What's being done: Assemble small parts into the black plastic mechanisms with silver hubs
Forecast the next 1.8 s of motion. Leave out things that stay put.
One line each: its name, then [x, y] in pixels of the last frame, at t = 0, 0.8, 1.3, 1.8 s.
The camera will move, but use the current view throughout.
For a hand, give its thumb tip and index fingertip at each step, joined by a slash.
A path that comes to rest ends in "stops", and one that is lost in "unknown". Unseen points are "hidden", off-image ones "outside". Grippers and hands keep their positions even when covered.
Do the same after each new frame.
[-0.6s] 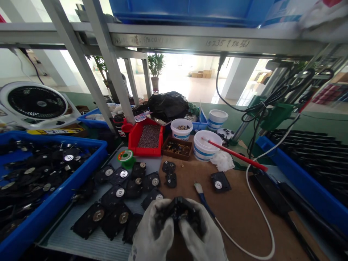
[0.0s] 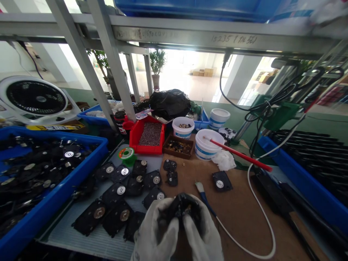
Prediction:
left hand: [174, 215]/[174, 204] [183, 220]/[180, 210] [185, 220]/[181, 208] [184, 209]/[176, 203]
right hand: [187, 213]/[188, 199] [193, 213]/[191, 199] [191, 211]/[189, 198] [196, 213]/[193, 199]

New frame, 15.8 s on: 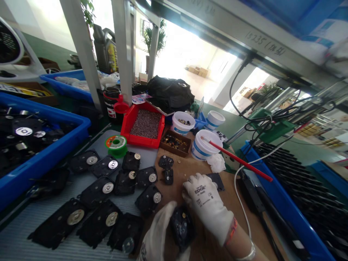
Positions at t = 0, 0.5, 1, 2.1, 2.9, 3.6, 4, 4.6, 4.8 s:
black plastic mechanism with brass gears: [183, 226] [182, 226] [182, 225] [188, 240] [183, 231] [182, 227] [178, 225] [180, 222] [177, 222]
left hand: [173, 234]/[171, 206] [172, 233]/[170, 205] [174, 233]/[170, 205] [174, 247]/[180, 224] [174, 238]/[182, 220] [176, 233]/[179, 216] [167, 234]/[174, 215] [169, 225]/[168, 203] [161, 226]/[165, 204]
right hand: [187, 191]/[187, 192] [187, 192]/[186, 194] [191, 197]/[188, 197] [194, 236]/[185, 210] [201, 221]/[189, 207] [202, 221]/[188, 205] [198, 215]/[186, 203] [194, 214]/[187, 213] [195, 213]/[186, 212]

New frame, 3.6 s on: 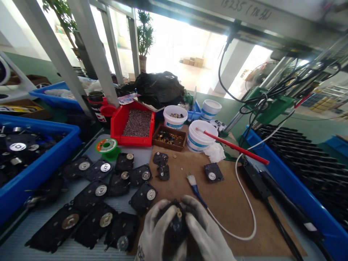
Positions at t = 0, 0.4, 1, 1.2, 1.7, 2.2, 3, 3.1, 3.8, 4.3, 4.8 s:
black plastic mechanism with brass gears: [176, 222] [173, 220] [175, 216] [173, 217] [172, 217] [172, 218] hidden hidden [172, 220] [173, 231] [174, 221]
left hand: [172, 228]/[173, 211] [165, 229]/[167, 210] [167, 220]/[163, 199] [160, 222]/[160, 200] [162, 223]/[161, 199] [165, 226]/[162, 203] unknown
right hand: [192, 214]/[183, 199] [191, 208]/[182, 197] [187, 207]/[182, 207] [187, 206]/[182, 206] [185, 206]/[181, 205] [184, 208]/[181, 207] [196, 181]/[192, 179] [193, 173]/[189, 173] [184, 169]/[182, 172] [170, 209]/[168, 213] [183, 207]/[181, 207]

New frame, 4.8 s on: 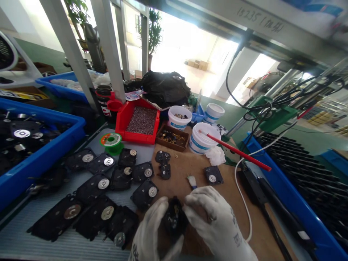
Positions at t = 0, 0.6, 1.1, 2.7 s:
left hand: [171, 229]/[163, 203] [172, 233]/[163, 211] [169, 229]/[164, 203] [162, 223]/[166, 202]
right hand: [185, 205]/[184, 205] [180, 209]/[178, 212] unknown

